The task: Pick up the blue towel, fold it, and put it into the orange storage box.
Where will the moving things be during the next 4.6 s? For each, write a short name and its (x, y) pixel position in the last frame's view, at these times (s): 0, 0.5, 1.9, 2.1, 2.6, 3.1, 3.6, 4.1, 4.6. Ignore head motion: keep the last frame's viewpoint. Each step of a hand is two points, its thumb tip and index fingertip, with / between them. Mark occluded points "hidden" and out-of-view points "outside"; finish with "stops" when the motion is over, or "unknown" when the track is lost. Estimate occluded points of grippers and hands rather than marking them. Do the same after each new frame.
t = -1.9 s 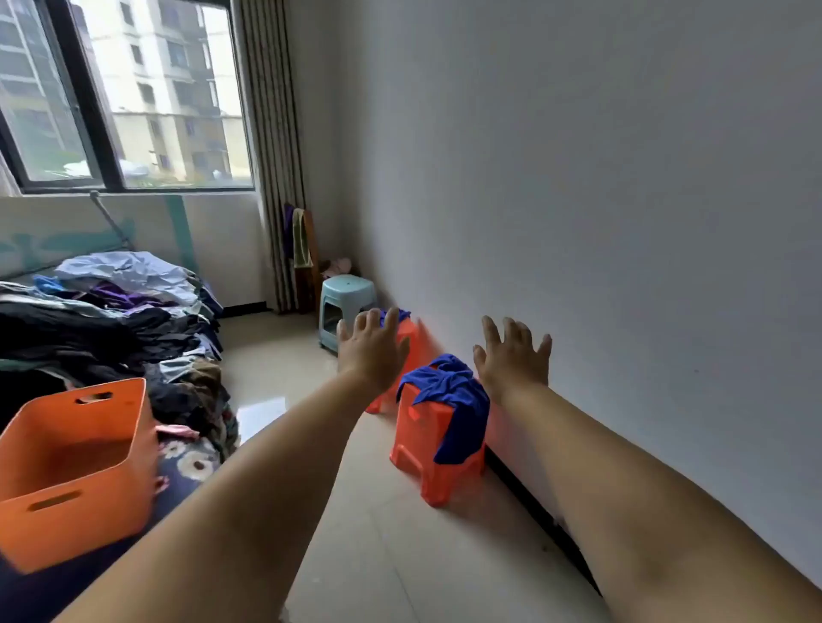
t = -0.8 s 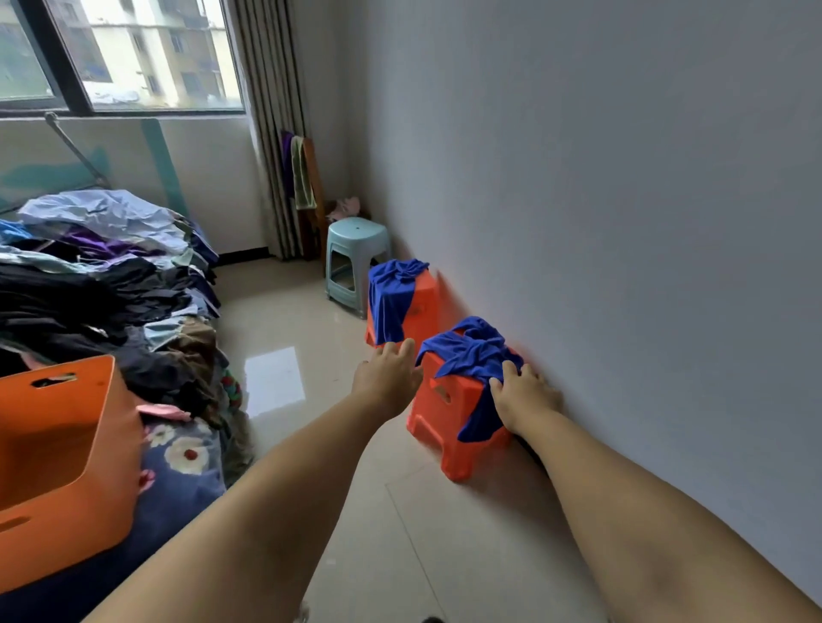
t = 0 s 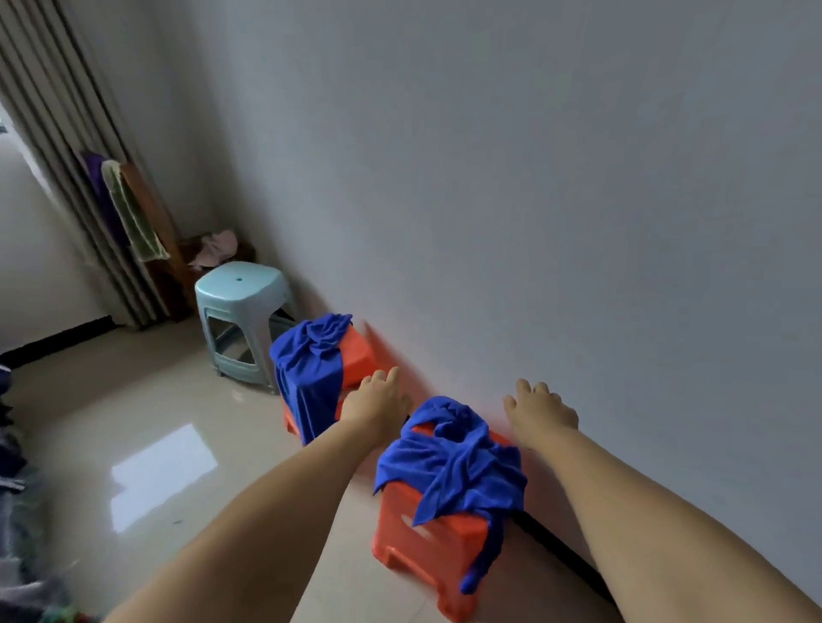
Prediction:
blue towel: (452, 443) (452, 443) (464, 379) (465, 350) (430, 278) (434, 300) (454, 278) (453, 281) (468, 281)
left hand: (408, 389)/(397, 368) (438, 372)/(435, 370) (437, 358)/(451, 362) (447, 316)/(461, 324) (420, 258)/(432, 267) (438, 287)/(448, 306) (421, 233)/(450, 238) (433, 223)/(444, 217) (416, 258)/(431, 262)
right hand: (513, 393)/(522, 387) (494, 389)/(506, 398) (495, 397)/(494, 390) (491, 355)/(475, 367) (460, 279)/(466, 282) (498, 272)/(498, 254) (563, 302)/(573, 300) (570, 297)/(561, 296) (611, 268)/(603, 265)

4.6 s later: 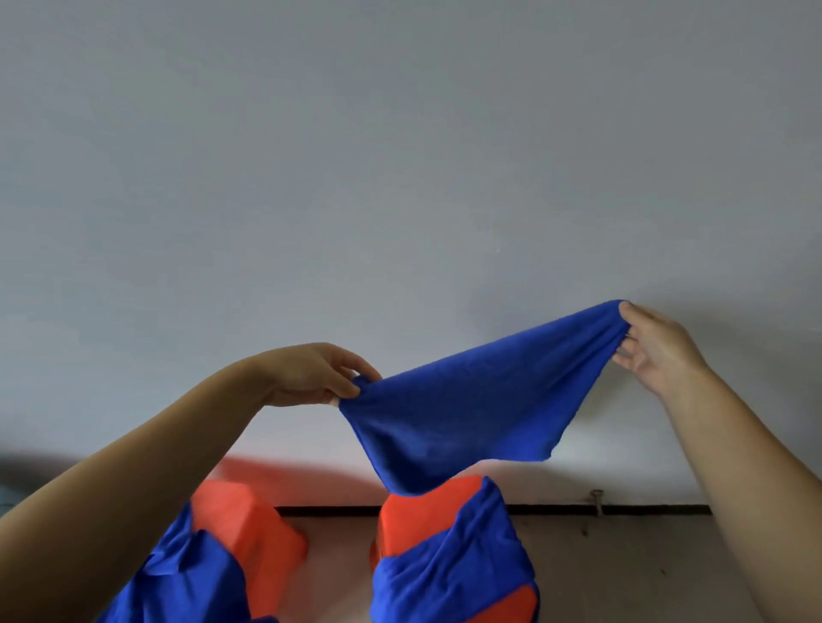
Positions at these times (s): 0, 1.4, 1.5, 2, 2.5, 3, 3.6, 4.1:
blue towel: (478, 405) (462, 405) (463, 407) (461, 373) (465, 482) (457, 547) (453, 552) (453, 532)
left hand: (352, 398)/(379, 391) (330, 338)/(344, 329) (335, 344)/(347, 328) (344, 325)/(349, 326) (350, 523)/(355, 514) (361, 572)/(365, 566) (381, 519)/(379, 532) (376, 522)/(376, 536)
right hand: (615, 305)/(606, 304) (612, 343)/(598, 326) (605, 343)/(593, 323) (582, 327)/(589, 338) (582, 512)/(581, 504) (555, 569)/(553, 568) (517, 522)/(521, 539) (514, 505)/(513, 512)

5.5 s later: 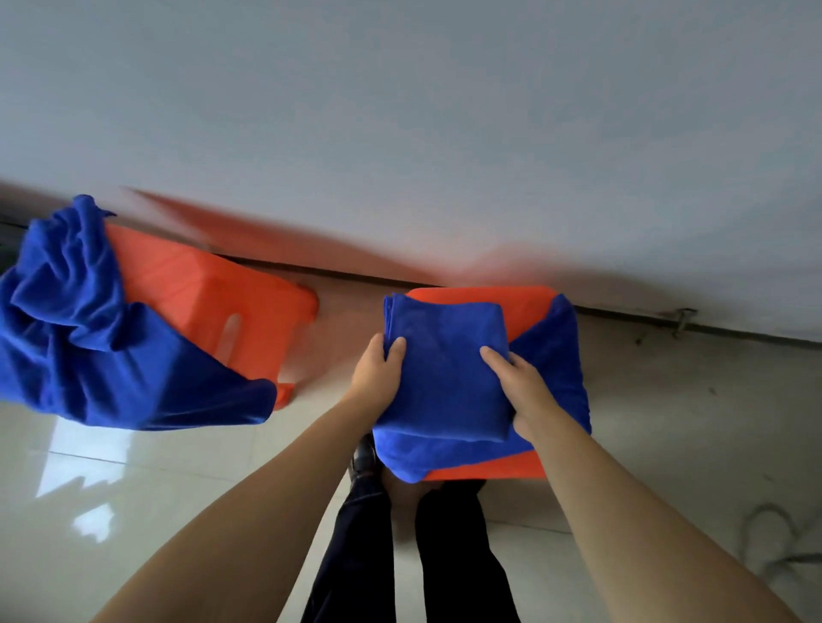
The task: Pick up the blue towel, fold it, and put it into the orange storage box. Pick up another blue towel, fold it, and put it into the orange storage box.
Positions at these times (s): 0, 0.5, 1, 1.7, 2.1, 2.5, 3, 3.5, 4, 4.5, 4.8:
blue towel: (444, 369) (616, 379) outside hidden hidden outside outside outside outside hidden hidden
left hand: (400, 336)/(398, 356) (548, 290)/(534, 313) outside unknown
right hand: (479, 347)/(473, 353) (729, 388)/(714, 353) outside unknown

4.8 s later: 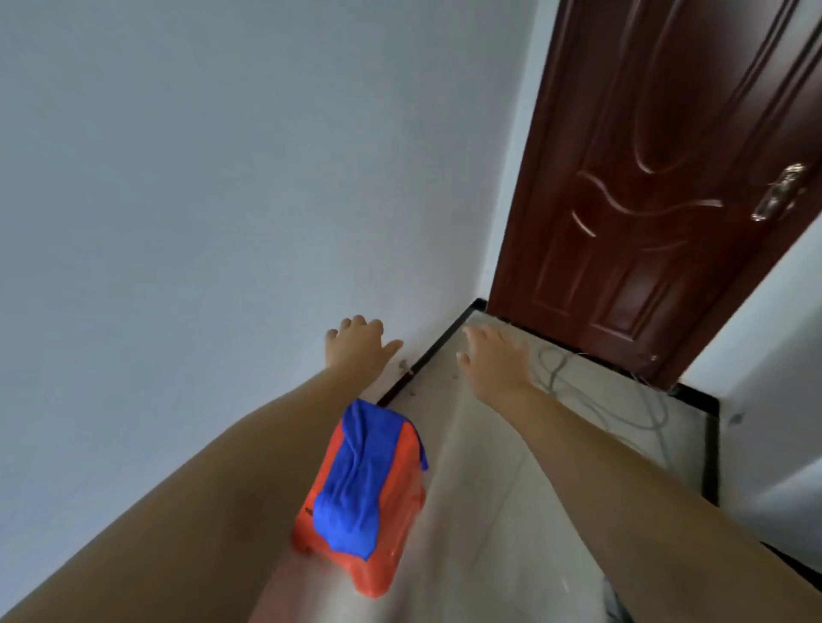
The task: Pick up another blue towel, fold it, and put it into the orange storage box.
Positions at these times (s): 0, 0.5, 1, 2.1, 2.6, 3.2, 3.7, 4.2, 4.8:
blue towel: (360, 475) (360, 475) (367, 443) (358, 383) (334, 354) (295, 307) (301, 303) (284, 297) (282, 278)
left hand: (398, 338)/(376, 332) (307, 367)/(291, 372) (348, 418)/(345, 425) (327, 364)/(337, 348) unknown
right hand: (461, 350)/(467, 330) (372, 356)/(373, 345) (398, 404)/(399, 408) (372, 342)/(359, 343) unknown

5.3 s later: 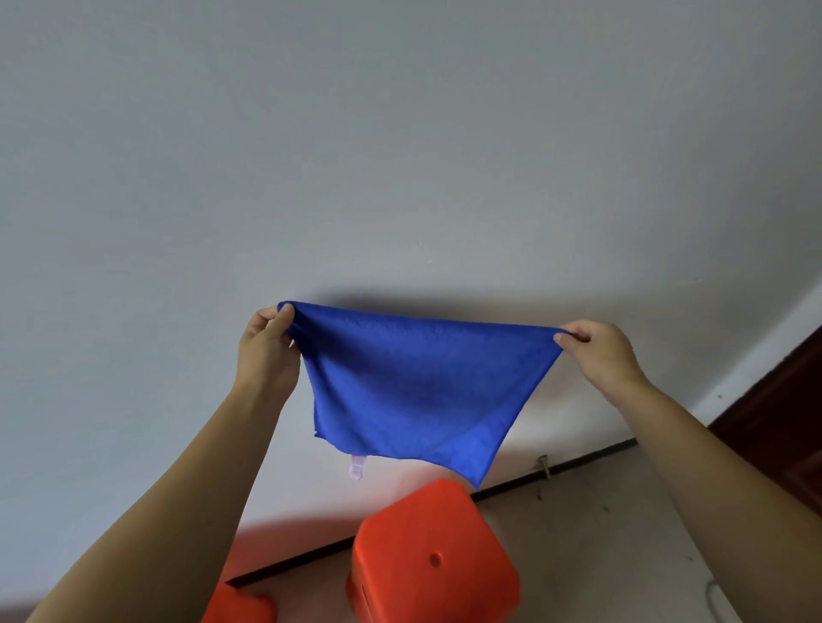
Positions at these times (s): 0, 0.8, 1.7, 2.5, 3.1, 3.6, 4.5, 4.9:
blue towel: (417, 383) (443, 418) (431, 564) (432, 574) (454, 559) (448, 556) (414, 562) (417, 567)
left hand: (290, 309)/(291, 315) (334, 394)/(332, 384) (340, 549)/(346, 540) (363, 563)/(363, 573) (385, 534)/(384, 533) (377, 589)/(375, 589) (380, 540)/(380, 558) (381, 541)/(382, 552)
right hand: (558, 335)/(552, 335) (546, 377)/(545, 378) (524, 539)/(521, 540) (499, 567)/(511, 580) (524, 577)/(524, 580) (495, 529)/(496, 522) (442, 531)/(443, 522) (434, 546)/(434, 547)

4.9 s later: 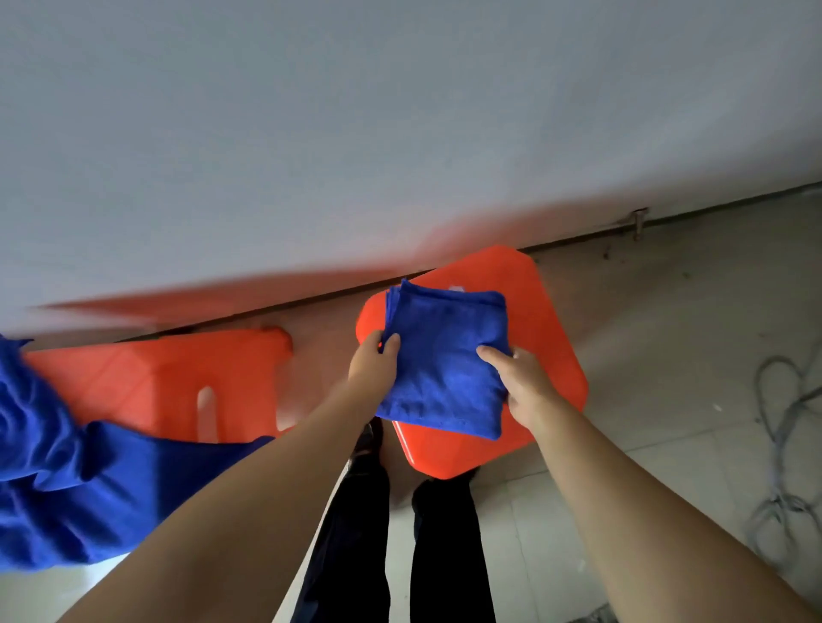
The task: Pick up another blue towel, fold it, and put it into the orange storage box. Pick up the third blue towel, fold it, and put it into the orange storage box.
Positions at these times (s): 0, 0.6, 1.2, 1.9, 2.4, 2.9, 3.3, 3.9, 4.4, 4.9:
blue towel: (444, 360) (640, 385) hidden hidden outside outside outside outside outside hidden
left hand: (394, 336)/(396, 345) (574, 308)/(590, 321) unknown
right hand: (475, 350)/(474, 348) (812, 413)/(768, 347) unknown

